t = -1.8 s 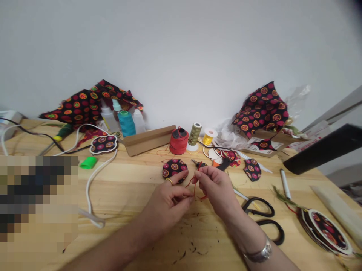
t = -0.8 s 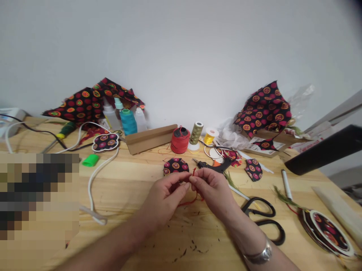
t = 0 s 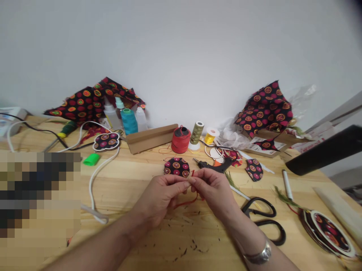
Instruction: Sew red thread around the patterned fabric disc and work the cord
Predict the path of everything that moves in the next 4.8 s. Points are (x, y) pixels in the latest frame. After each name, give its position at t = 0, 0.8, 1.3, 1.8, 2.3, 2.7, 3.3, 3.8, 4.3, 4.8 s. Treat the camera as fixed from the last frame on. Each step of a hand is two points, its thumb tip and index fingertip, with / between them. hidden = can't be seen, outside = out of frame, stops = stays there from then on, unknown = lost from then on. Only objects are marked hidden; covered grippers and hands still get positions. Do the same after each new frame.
red cord: (193, 185) (188, 179) (187, 179) (190, 181) (191, 179) (191, 179) (189, 179) (190, 180) stops
left hand: (191, 182)/(192, 184) (184, 175)/(185, 179) (182, 173)/(181, 176) (187, 178)/(188, 182) (190, 180)/(192, 182) (191, 181)/(192, 184) (189, 179)/(189, 185) (189, 180)/(191, 187) (190, 181)/(190, 187) (194, 189)/(196, 193)
right hand: (189, 177)/(191, 182) (193, 176)/(191, 183) (180, 207)/(178, 211) (185, 178)/(187, 177) (189, 176)/(191, 181) (190, 176)/(192, 181) (188, 178)/(191, 181) (189, 178)/(192, 182) (194, 174)/(195, 179) (194, 173)/(197, 179)

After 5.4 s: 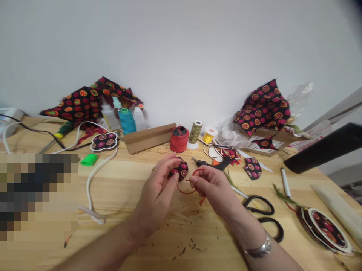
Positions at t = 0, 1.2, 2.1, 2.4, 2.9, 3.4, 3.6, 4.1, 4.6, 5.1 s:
red cord: (192, 183) (190, 183) (186, 178) (183, 179) (179, 181) (188, 179) stops
left hand: (178, 174)/(182, 162) (190, 183)/(194, 185) (184, 174)/(185, 176) (183, 173)/(184, 177) (183, 174)/(181, 176) (187, 179)/(189, 184) (189, 180)/(190, 186) (190, 182)/(191, 186) (186, 179)/(187, 185) (187, 180)/(185, 189)
right hand: (190, 176)/(194, 181) (188, 178)/(192, 183) (189, 179)/(188, 186) (182, 195)/(179, 199) (188, 195)/(183, 202) (186, 175)/(188, 179) (187, 176)/(190, 180) (189, 175)/(192, 180) (185, 178)/(186, 183) (186, 178)/(189, 182)

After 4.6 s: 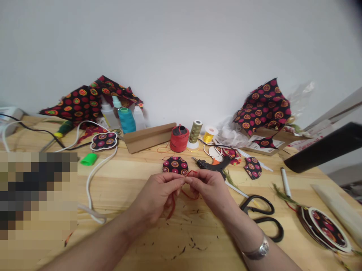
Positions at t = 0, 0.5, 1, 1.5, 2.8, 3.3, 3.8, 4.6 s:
left hand: (186, 178)/(187, 184) (187, 179)/(185, 188) (188, 179)/(188, 184) (193, 188)/(193, 195) (189, 181)/(195, 181) (189, 182)/(191, 185) (186, 177)/(187, 181) (181, 173)/(182, 176)
right hand: (185, 177)/(186, 182) (185, 178)/(189, 182) (192, 172)/(194, 178) (194, 171)/(195, 178) (187, 175)/(192, 181) (186, 178)/(193, 182) (188, 176)/(186, 177) (181, 196)/(180, 202)

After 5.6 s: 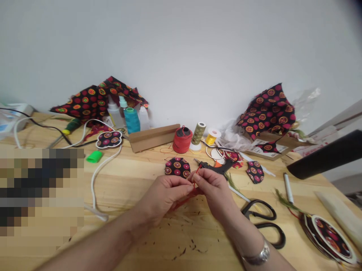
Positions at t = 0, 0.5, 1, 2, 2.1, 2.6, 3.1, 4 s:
left hand: (194, 185)/(195, 191) (191, 179)/(192, 182) (190, 179)/(188, 187) (194, 187)/(193, 194) (195, 191)/(194, 198) (191, 192)/(197, 199) (182, 174)/(185, 164) (192, 181)/(192, 184)
right hand: (192, 175)/(193, 183) (187, 180)/(186, 181) (190, 180)/(191, 182) (198, 172)/(198, 178) (198, 171)/(198, 178) (200, 169)/(202, 175) (194, 175)/(197, 181) (189, 178)/(191, 182)

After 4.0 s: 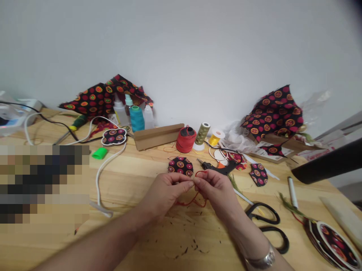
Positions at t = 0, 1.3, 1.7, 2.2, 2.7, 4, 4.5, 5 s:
red cord: (195, 187) (187, 180) (189, 179) (192, 178) (195, 178) (197, 180) (196, 183) (198, 184)
left hand: (195, 181)/(195, 184) (187, 173)/(187, 178) (190, 174)/(187, 178) (193, 178)/(193, 182) (195, 179)/(195, 183) (197, 184)/(197, 187) (197, 188)/(202, 193) (185, 170)/(189, 180)
right hand: (193, 178)/(195, 182) (187, 201)/(181, 205) (198, 195)/(195, 209) (192, 178)/(192, 176) (194, 177)/(195, 181) (200, 174)/(199, 180) (197, 173)/(198, 183) (201, 172)/(203, 180)

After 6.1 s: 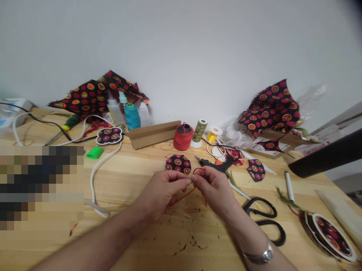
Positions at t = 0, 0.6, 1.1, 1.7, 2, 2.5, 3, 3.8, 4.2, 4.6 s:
red cord: (193, 182) (191, 180) (189, 176) (184, 180) (185, 177) (190, 179) stops
left hand: (192, 179)/(192, 184) (192, 178)/(191, 182) (188, 173)/(188, 177) (185, 172)/(183, 177) (187, 174)/(186, 176) (193, 179)/(193, 183) (193, 180)/(194, 183) (191, 176)/(193, 180) (191, 177)/(192, 182) (190, 176)/(189, 183)
right hand: (192, 176)/(194, 181) (192, 174)/(191, 182) (192, 176)/(192, 184) (181, 206)/(179, 211) (195, 177)/(192, 175) (189, 176)/(190, 179) (193, 174)/(193, 179) (190, 175)/(191, 180) (191, 176)/(194, 181) (192, 175)/(194, 181)

